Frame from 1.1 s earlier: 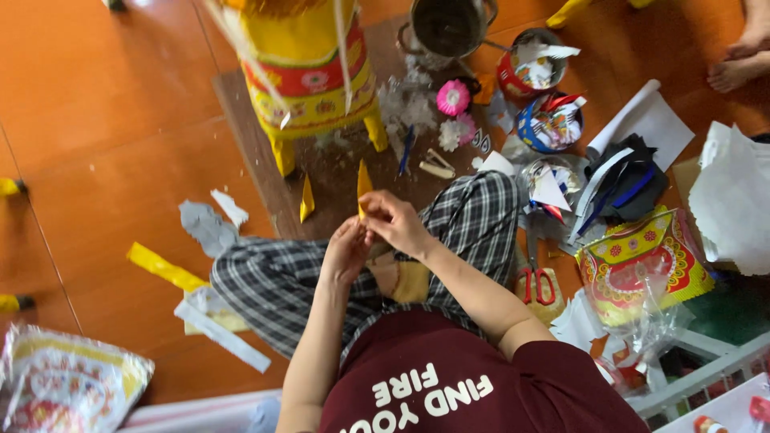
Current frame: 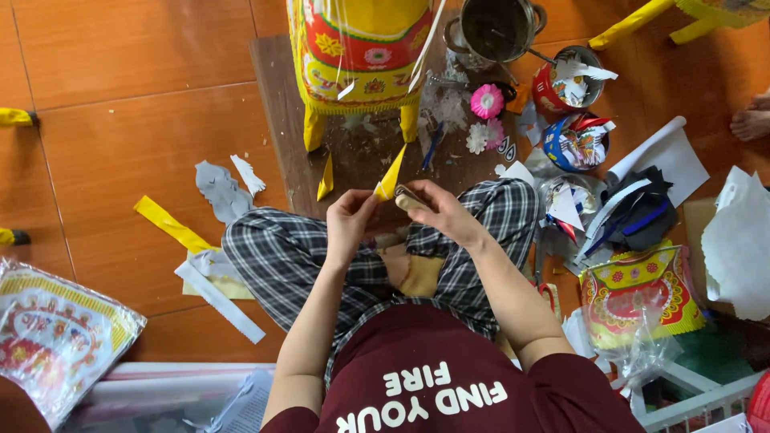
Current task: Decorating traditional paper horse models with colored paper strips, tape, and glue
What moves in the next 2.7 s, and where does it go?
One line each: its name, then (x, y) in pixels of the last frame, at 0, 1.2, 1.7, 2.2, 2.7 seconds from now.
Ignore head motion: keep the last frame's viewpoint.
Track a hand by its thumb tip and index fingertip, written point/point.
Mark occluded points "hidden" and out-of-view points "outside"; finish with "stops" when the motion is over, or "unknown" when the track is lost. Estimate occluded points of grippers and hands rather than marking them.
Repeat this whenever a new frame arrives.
folded yellow paper cone: (390, 177) (378, 187) (387, 201) (382, 208) (382, 208)
small cream stapler: (409, 198) (444, 155) (467, 163) stops
left hand: (376, 197)/(375, 195) (376, 216)/(376, 210) (389, 208)/(387, 191) (380, 209)/(380, 197) (379, 206)/(380, 200)
right hand: (407, 211)/(402, 189) (438, 162)/(452, 142) (389, 190)/(396, 192) (465, 59)/(469, 37) (470, 56)/(477, 42)

